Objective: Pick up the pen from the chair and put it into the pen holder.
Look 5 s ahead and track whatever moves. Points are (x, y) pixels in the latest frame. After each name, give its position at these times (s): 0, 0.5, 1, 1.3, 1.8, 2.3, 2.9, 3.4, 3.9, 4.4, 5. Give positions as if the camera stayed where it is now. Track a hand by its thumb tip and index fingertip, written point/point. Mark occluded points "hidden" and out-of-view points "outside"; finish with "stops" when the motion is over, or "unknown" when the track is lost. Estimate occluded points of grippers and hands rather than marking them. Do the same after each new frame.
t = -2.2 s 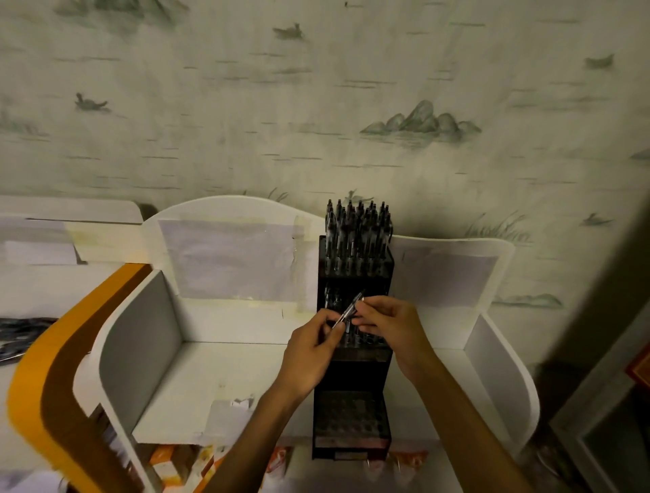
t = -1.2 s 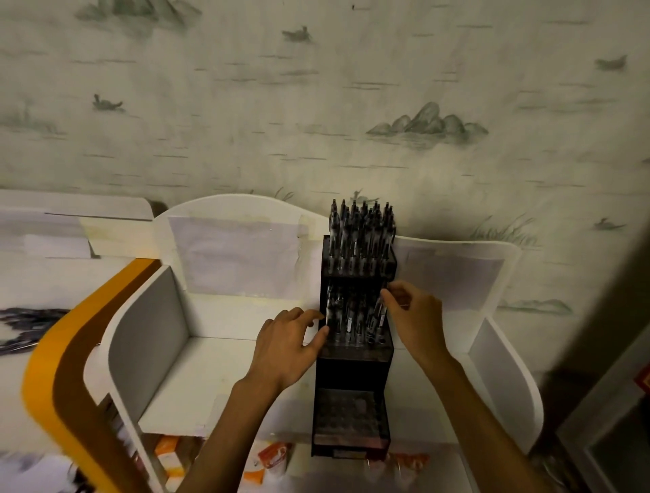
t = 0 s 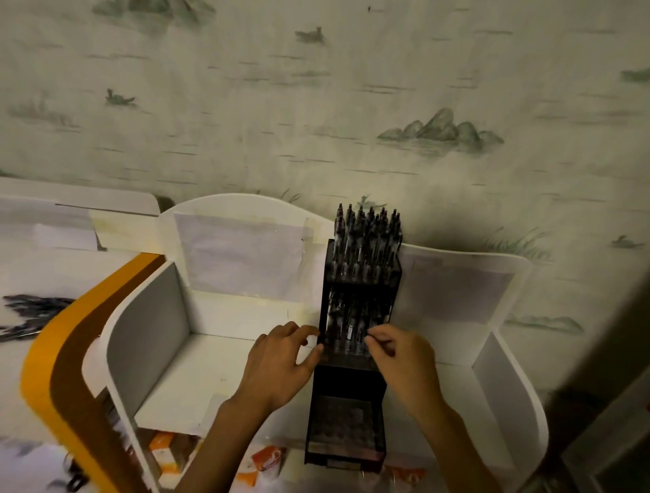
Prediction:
bunch of black pens: hidden hidden hidden hidden hidden hidden hidden (12, 321) (20, 330) (42, 309) (36, 318)
left hand: (320, 341)/(320, 328) (209, 358)/(211, 335) outside outside outside outside outside/(9, 323) (1, 329)/(5, 331) (15, 329)/(14, 333) (39, 315)/(44, 310) (26, 325)/(36, 318)
right hand: (367, 339)/(366, 334) (232, 360)/(231, 345) (1, 381)/(2, 363) outside outside outside (24, 345)/(35, 335) (39, 339)/(43, 331) (52, 335)/(55, 327) (62, 332)/(63, 325) (67, 329)/(71, 321)

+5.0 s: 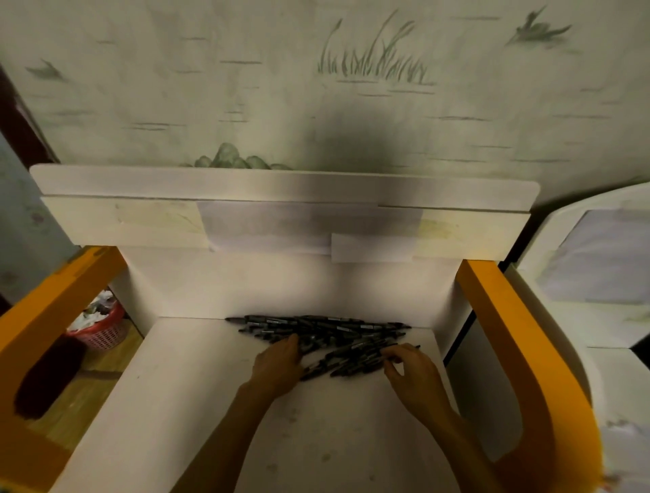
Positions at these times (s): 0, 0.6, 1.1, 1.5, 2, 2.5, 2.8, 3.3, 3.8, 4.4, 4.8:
bunch of black pens: (303, 347) (290, 368) (292, 345) (320, 360) (282, 374) (274, 366) (273, 364) (279, 346) (266, 335) (263, 346) (282, 320)
left hand: (300, 357)/(297, 345) (299, 378)/(283, 351) (284, 365)/(281, 353) (330, 367)/(319, 357) (281, 386)/(271, 375) (278, 371)/(267, 375) (273, 368)/(265, 368) (284, 350)/(280, 361) (282, 333)/(279, 341) (281, 346)/(276, 349) (301, 332)/(290, 318)
right hand: (384, 363)/(379, 352) (379, 368)/(373, 359) (376, 358)/(371, 348) (379, 355)/(374, 346) (369, 361)/(364, 349) (361, 357)/(356, 346) (350, 354)/(346, 347) (342, 342)/(340, 348) (341, 337)/(338, 337) (339, 335)/(337, 335) (340, 330)/(339, 325)

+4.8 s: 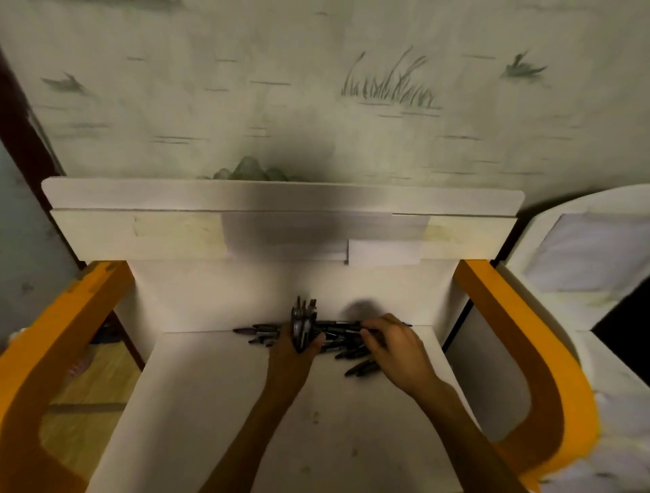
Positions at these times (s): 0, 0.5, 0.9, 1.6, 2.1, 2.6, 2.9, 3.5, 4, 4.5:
bunch of black pens: (303, 325) (397, 306) (587, 354) outside outside outside outside outside outside outside
left hand: (323, 335)/(310, 323) (411, 314)/(416, 321) (615, 388)/(601, 397) outside outside outside outside outside outside outside
right hand: (363, 329)/(359, 325) (463, 324)/(457, 313) outside outside outside outside outside outside outside outside

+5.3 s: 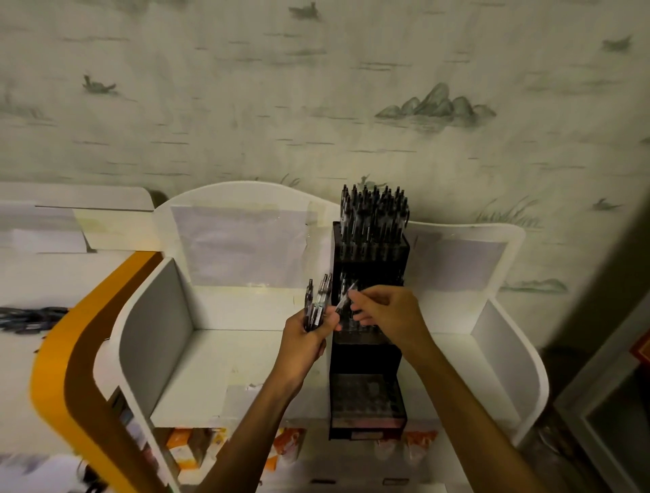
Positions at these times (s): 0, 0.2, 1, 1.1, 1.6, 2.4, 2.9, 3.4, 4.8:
bunch of black pens: (316, 304) (318, 305) (291, 303) (293, 301) (300, 305) (315, 310) (301, 301) (301, 299) hidden
black gel pen: hidden hidden hidden hidden (311, 292) (343, 305) (372, 293) (362, 297) hidden
black gel pen: hidden hidden hidden hidden hidden hidden (311, 288) (312, 285) (361, 297)
left hand: (332, 312)/(335, 310) (335, 314)/(337, 309) (301, 313)/(301, 321) (300, 309)/(307, 310) (306, 311)/(314, 317) (333, 317)/(338, 320) (304, 303)/(313, 301) (302, 303)/(312, 305) (314, 311)/(323, 323)
right hand: (352, 293)/(351, 296) (348, 295)/(349, 297) (352, 281)/(354, 277) (349, 285)/(351, 280) (344, 301)/(346, 300) (355, 291)/(351, 292) (377, 277)/(378, 268) (360, 287)/(361, 279) (381, 280)/(379, 278)

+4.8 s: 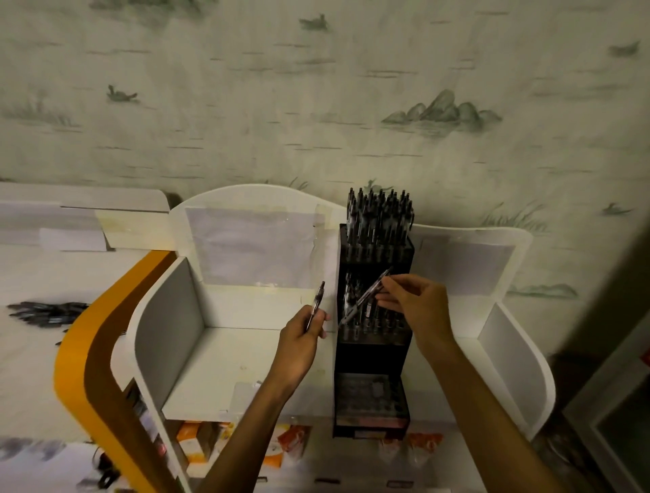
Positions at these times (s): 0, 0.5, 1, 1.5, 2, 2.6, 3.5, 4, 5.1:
black gel pen: (365, 297) (377, 295) (373, 299) (376, 313) hidden hidden hidden hidden hidden
black gel pen: (316, 305) (314, 304) (316, 301) (320, 298) (337, 303) (370, 301) (386, 301) (386, 316) hidden
left hand: (319, 309)/(328, 321) (316, 308)/(320, 314) (319, 307)/(322, 317) (323, 305)/(326, 309) (335, 311)/(337, 319) (351, 310)/(354, 310) (339, 314)/(340, 307) (341, 319)/(343, 313) (91, 379)/(111, 355)
right hand: (385, 280)/(383, 278) (384, 279)/(384, 273) (378, 283)/(377, 276) (374, 300)/(373, 297) (372, 297)/(370, 301) (385, 286)/(382, 283) (391, 283)/(390, 278) (385, 302)/(383, 308) (148, 361)/(146, 344)

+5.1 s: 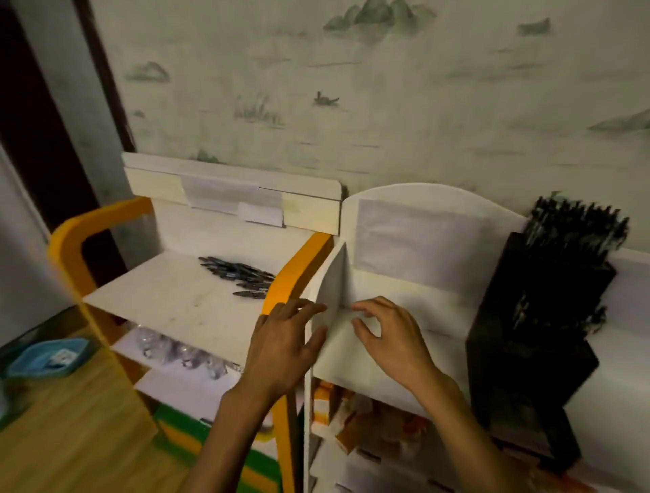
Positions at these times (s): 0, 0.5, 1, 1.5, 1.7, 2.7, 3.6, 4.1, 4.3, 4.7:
bunch of black pens: (251, 295) (251, 295) (251, 295) (251, 295) (251, 295) (258, 295) (246, 297) (220, 262) (221, 272) (254, 278)
left hand: (323, 322)/(326, 308) (163, 320)/(173, 305) (164, 287)/(172, 277) (198, 277)/(203, 271) (218, 285)/(223, 280) (248, 294)/(252, 289) (242, 298)/(250, 288) (227, 263)/(221, 268) (229, 273)/(225, 277) (254, 278)/(254, 277)
right hand: (353, 319)/(349, 306) (201, 319)/(199, 308) (200, 294)/(201, 284) (232, 278)/(234, 271) (244, 282)/(249, 275) (267, 288)/(269, 283) (268, 286)/(271, 280) stops

